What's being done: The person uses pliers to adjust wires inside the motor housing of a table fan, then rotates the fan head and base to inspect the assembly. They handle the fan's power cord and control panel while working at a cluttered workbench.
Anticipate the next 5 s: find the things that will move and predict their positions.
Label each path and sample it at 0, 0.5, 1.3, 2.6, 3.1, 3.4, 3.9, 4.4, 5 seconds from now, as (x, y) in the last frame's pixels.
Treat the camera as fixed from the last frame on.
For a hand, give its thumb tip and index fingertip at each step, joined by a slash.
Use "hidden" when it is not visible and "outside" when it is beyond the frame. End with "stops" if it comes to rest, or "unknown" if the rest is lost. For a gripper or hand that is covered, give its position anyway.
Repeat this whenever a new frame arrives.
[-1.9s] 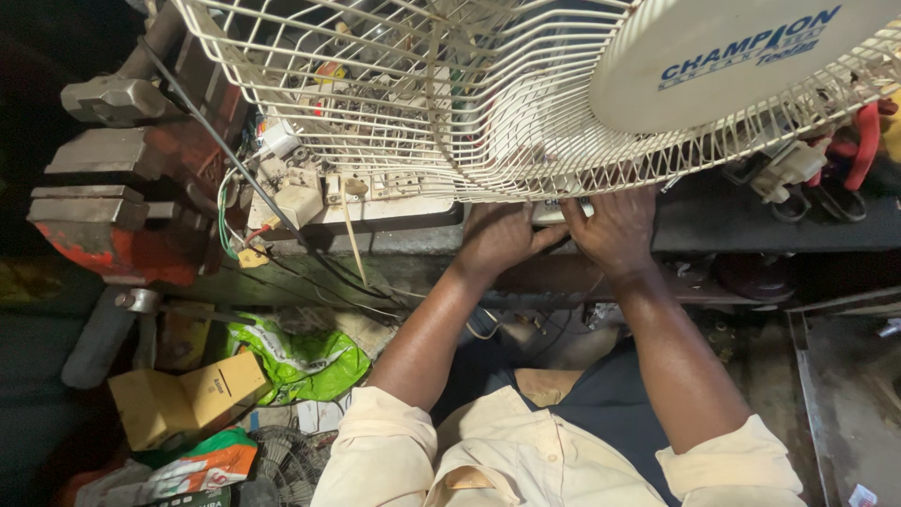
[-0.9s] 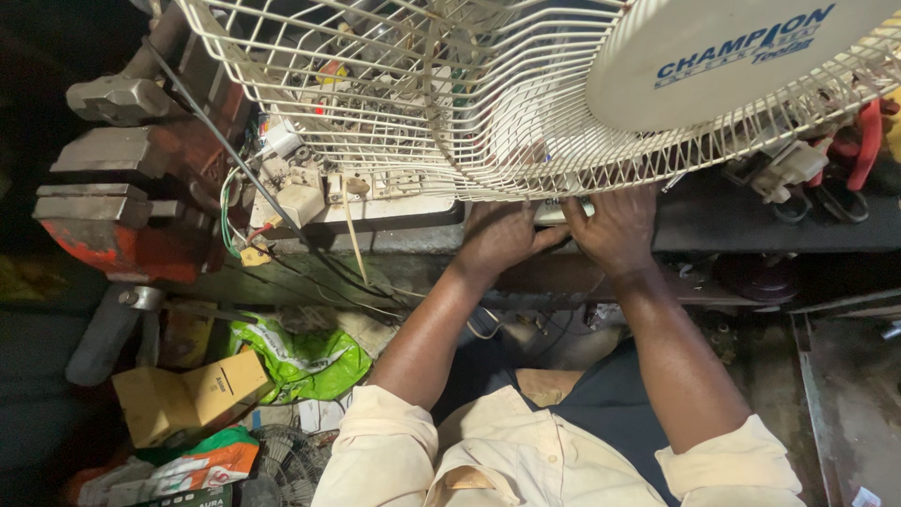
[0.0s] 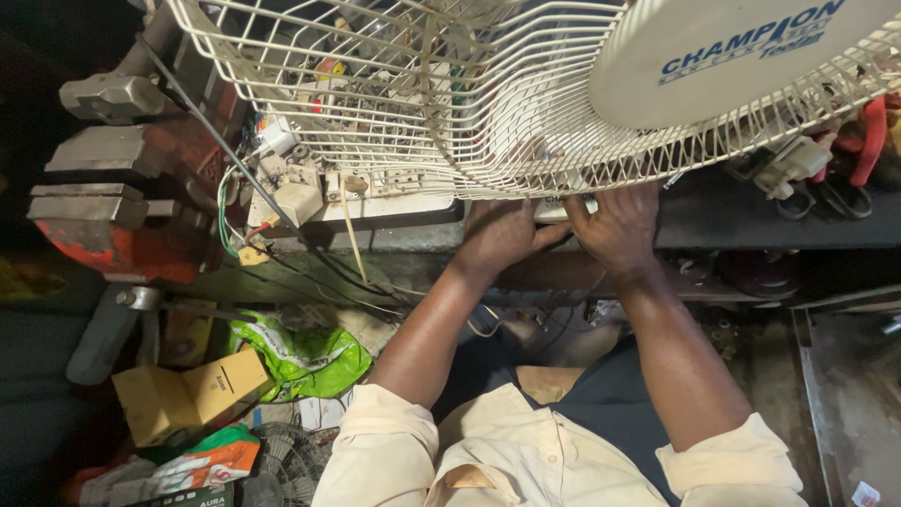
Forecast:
left hand: (566, 230)/(561, 175) (568, 229)/(552, 173) (570, 230)/(544, 157) (565, 225)/(546, 163) (570, 223)/(547, 158) (569, 227)/(541, 160) stops

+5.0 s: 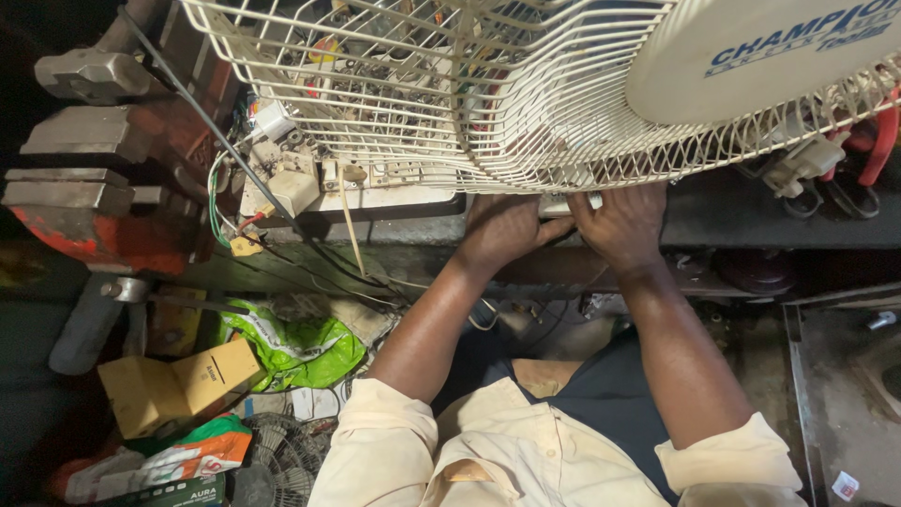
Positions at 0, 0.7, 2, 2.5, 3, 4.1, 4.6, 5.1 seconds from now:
white table fan: (591, 72) (603, 72) outside outside stops
left hand: (573, 224)/(548, 154) (576, 222)/(552, 153) (586, 223)/(553, 151) (583, 225)/(540, 172) (582, 227)/(544, 161) (581, 227)/(531, 160) stops
right hand: (568, 185)/(592, 150) (567, 184)/(590, 148) (566, 185)/(594, 178) (569, 187)/(597, 165) (569, 189)/(597, 171) (570, 192)/(597, 169) (570, 189)/(597, 174) (571, 191)/(595, 166)

